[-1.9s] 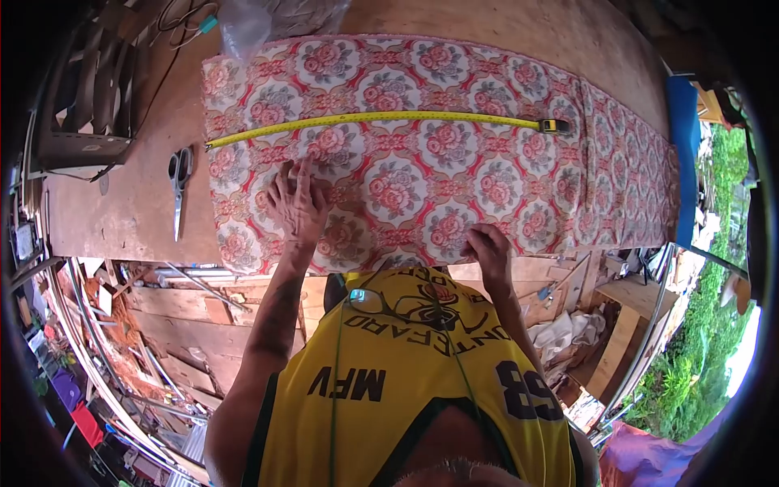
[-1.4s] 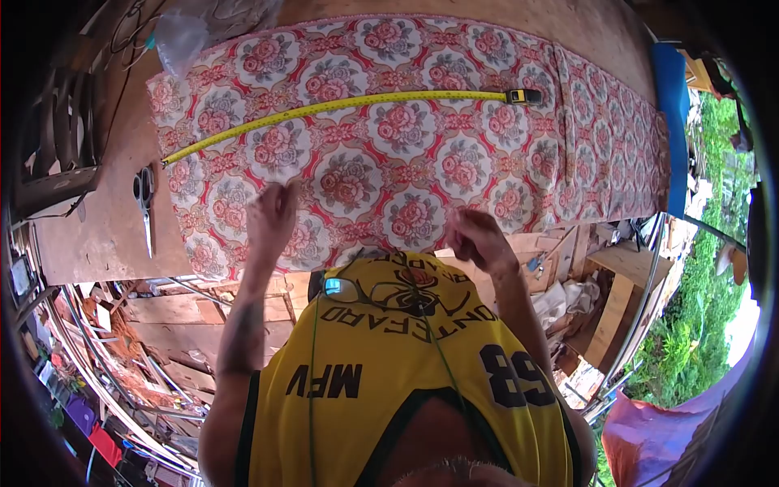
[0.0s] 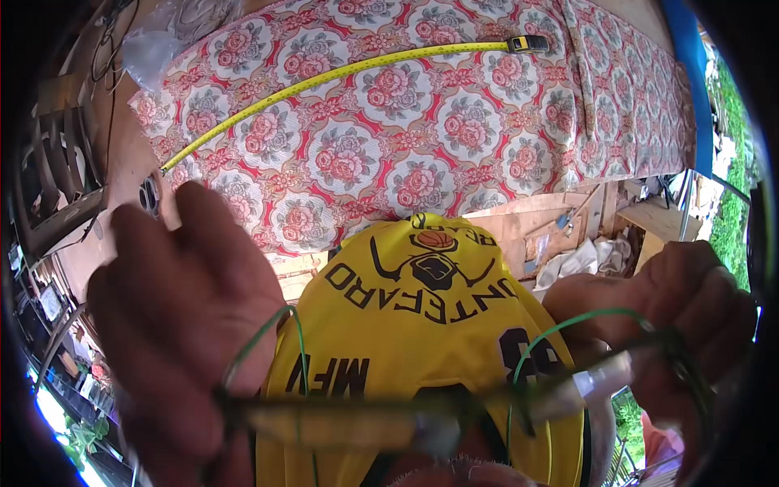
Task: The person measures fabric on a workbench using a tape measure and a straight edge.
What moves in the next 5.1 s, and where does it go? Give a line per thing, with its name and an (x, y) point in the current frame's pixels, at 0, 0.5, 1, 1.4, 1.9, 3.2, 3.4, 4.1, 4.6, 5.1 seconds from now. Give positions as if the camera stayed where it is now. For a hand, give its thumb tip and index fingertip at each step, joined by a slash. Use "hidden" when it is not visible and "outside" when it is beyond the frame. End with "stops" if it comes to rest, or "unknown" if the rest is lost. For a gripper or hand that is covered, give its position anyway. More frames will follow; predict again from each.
yellow and black tape measure: (526, 44) (526, 44) (518, 40) (517, 42) (518, 43) outside outside stops
clear plastic bag with contents: (173, 32) (173, 32) (173, 32) (178, 27) (172, 16) (167, 5) stops
small pink chalk: hidden hidden hidden hidden hidden hidden hidden (472, 38) (430, 25) outside
left hand: outside/(202, 450) (186, 449)/(184, 437) (165, 113)/(168, 110) (144, 89)/(146, 84) (186, 31)/(137, 45) (225, 56)/(211, 44) (226, 55)/(212, 43) (228, 48)/(220, 34) stops
right hand: (682, 419)/(692, 387) (694, 268)/(710, 248) (530, 55)/(528, 23) (529, 59)/(518, 26) (529, 55)/(525, 34) outside outside (473, 37)/(470, 44) (433, 19)/(424, 16) outside

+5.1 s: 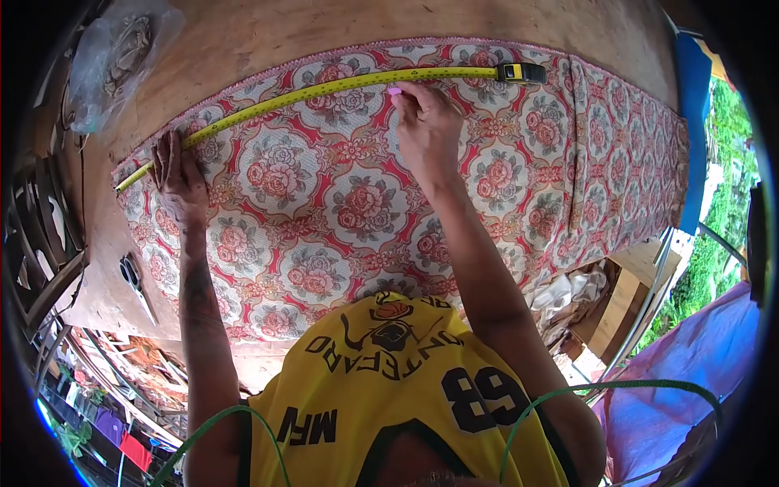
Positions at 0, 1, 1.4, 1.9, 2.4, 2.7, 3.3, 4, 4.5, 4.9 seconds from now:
yellow and black tape measure: (520, 73) (520, 73) (520, 73) (520, 73) (520, 73) (527, 93) (545, 252) (529, 257) (524, 269) (518, 288)
small pink chalk: (394, 91) (382, 90) (395, 128) (413, 181) hidden hidden hidden hidden hidden (519, 319)
left hand: (185, 152)/(175, 131) (181, 157)/(164, 140) (184, 157)/(164, 140) (183, 152)/(173, 135) (183, 150)/(178, 134) (166, 186)/(167, 177) (241, 323)/(236, 314) (194, 340)/(189, 330) (184, 314)/(184, 311) (189, 330)/(188, 323)
right hand: (403, 98)/(399, 87) (380, 95)/(384, 87) (376, 92)/(376, 81) (422, 180)/(417, 175) (525, 86)/(542, 63) (538, 111)/(543, 78) (553, 255)/(555, 241) (536, 267)/(539, 248) (525, 276)/(528, 261) (518, 322)/(516, 307)

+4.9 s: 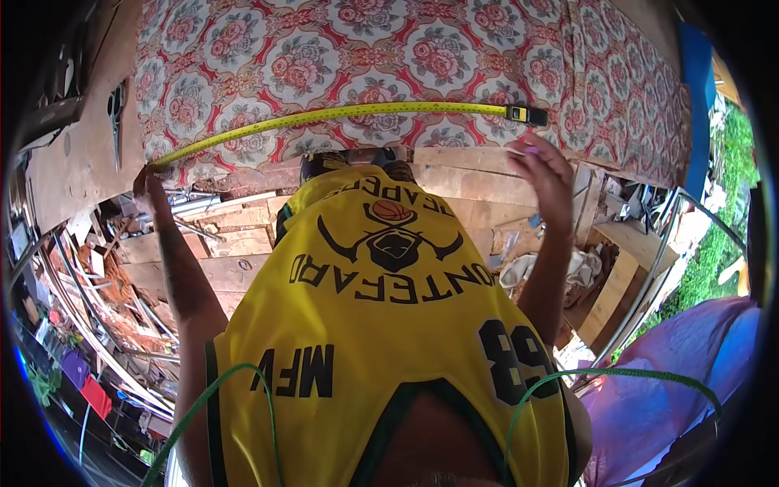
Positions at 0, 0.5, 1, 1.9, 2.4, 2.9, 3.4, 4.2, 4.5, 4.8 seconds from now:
yellow and black tape measure: (526, 114) (526, 114) (526, 114) (526, 114) (529, 110) (578, 95) stops
small pink chalk: (532, 150) (439, 136) (412, 119) (530, 142) hidden hidden hidden hidden hidden hidden
red floral fabric: (408, 55) (408, 55) (408, 55) (408, 55) (408, 55) (397, 70) (391, 76) (419, 7) stops
left hand: (147, 168)/(150, 165) (147, 167)/(148, 164) (147, 166)/(148, 163) (144, 167)/(141, 166) (175, 146)/(172, 143) (164, 41)/(152, 45) (146, 42)/(136, 47) (172, 20)/(141, 32) (346, 59)/(339, 21) (271, 47)/(252, 25)
right hand: (532, 153)/(527, 135) (438, 141)/(441, 134) (412, 123)/(417, 118) (542, 131)/(538, 130) (541, 124)/(541, 105) (579, 99)/(584, 119) (570, 103)/(566, 124) (459, 92)/(462, 87) (442, 77)/(445, 64) (432, 89)/(435, 77)

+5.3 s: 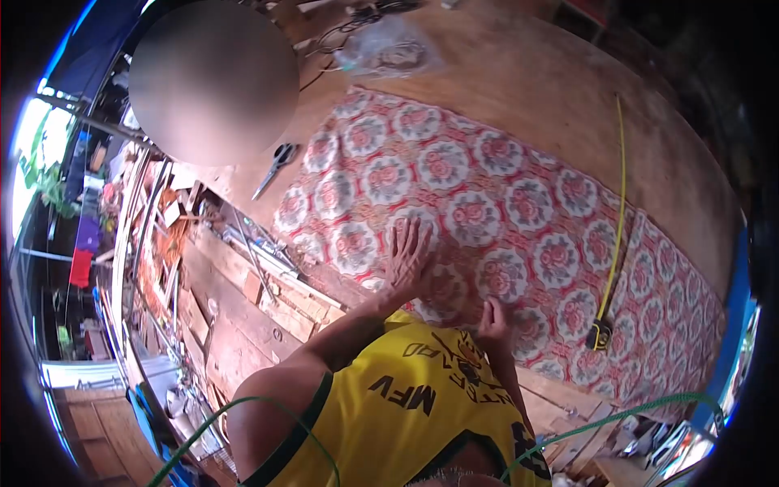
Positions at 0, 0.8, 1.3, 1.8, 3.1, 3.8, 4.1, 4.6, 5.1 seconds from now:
long white straight edge: hidden hidden hidden (677, 454) (631, 467) (482, 296) (449, 265) (441, 238) (465, 256)

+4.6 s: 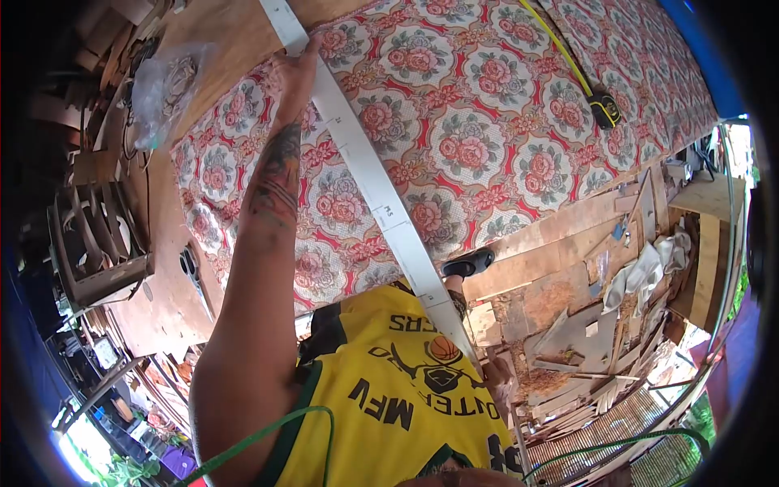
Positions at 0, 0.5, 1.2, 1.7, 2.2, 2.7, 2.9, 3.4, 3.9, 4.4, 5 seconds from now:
long white straight edge: (371, 177) (412, 167) (420, 197) (426, 195) (424, 193) (406, 137) (404, 136) (402, 136) (404, 132) (411, 148) (421, 171)
left hand: (311, 41)/(290, 51) (361, 22)/(330, 33) (367, 45)/(333, 51) (368, 46)/(333, 53) (369, 40)/(334, 49) (363, 15)/(323, 26) (365, 12)/(324, 18) (348, 16)/(330, 22) (363, 10)/(343, 19) (371, 30)/(323, 18) (402, 151)/(376, 87)
right hand: (475, 363)/(490, 376) (489, 358)/(493, 368) (445, 298)/(478, 274) (454, 292)/(479, 276) (455, 287)/(485, 264) (439, 259)/(471, 236) (440, 258)/(471, 235) (438, 260)/(469, 236) (439, 258)/(469, 234) (439, 257)/(469, 235) (513, 235)/(511, 216)

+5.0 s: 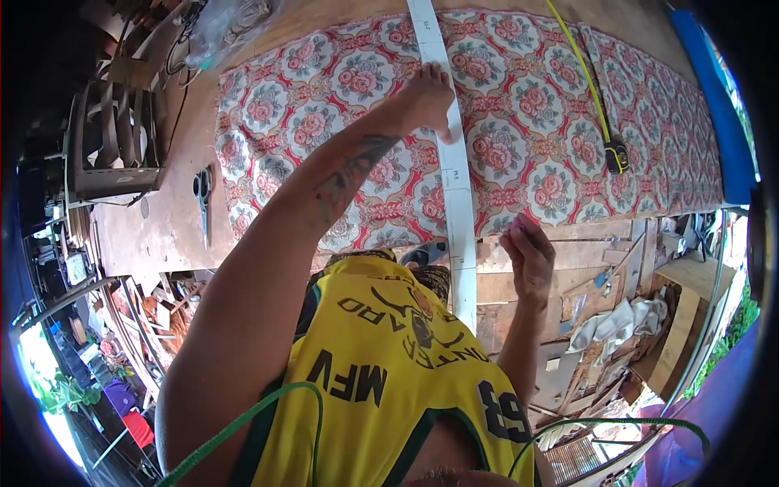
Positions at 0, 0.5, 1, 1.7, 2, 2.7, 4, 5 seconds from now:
long white straight edge: (453, 158) (451, 150) (448, 135) (450, 144) (454, 161) (454, 172) (333, 78) (328, 149)
small pink chalk: (515, 223) (476, 91) (444, 21) (440, 22) hidden hidden (488, 187) hidden
left hand: (443, 137)/(437, 78) (446, 130)/(448, 82) (441, 132)/(439, 70) (440, 140)/(440, 71) (440, 139)/(441, 68) (443, 143)/(442, 83) (355, 98)/(323, 76) (435, 220)/(407, 197)
right hand: (518, 229)/(519, 214) (480, 76)/(478, 76) (445, 19)/(445, 15) (445, 19)/(441, 16) (451, 51)/(452, 52) (481, 226)/(478, 227) (495, 190)/(495, 181) (616, 160)/(616, 162)

